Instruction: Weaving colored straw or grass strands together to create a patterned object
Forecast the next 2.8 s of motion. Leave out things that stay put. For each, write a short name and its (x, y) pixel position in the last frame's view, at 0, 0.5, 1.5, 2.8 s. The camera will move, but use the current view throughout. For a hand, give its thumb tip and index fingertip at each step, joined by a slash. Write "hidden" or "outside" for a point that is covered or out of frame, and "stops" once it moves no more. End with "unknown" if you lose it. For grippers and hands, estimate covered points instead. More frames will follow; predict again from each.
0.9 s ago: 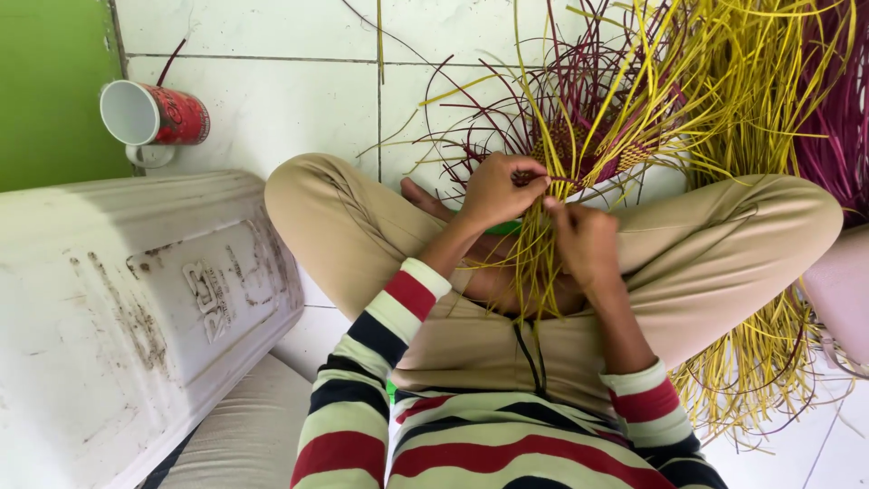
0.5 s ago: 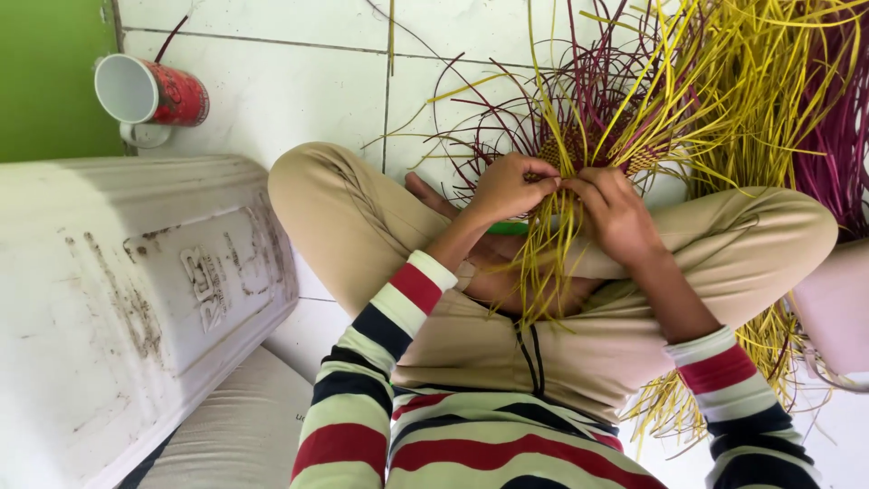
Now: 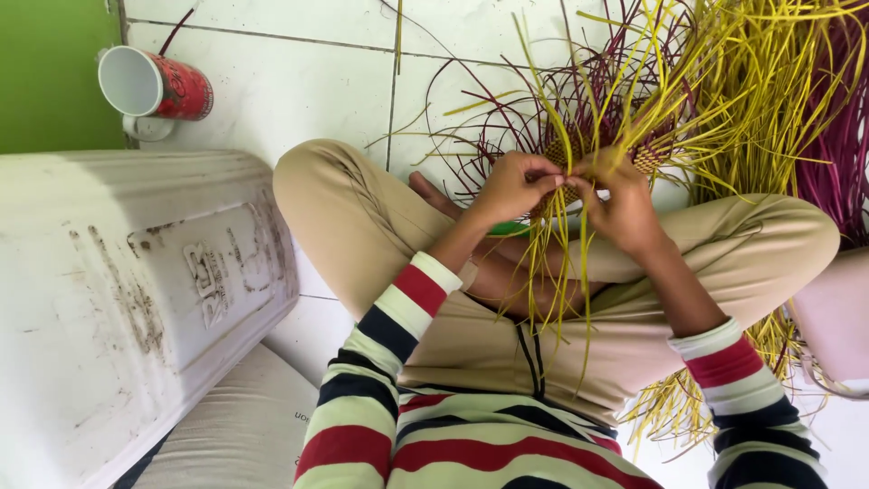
right hand: (574, 180)/(571, 174) (584, 153)/(582, 155) (578, 197)/(570, 192) (590, 185)/(580, 176)

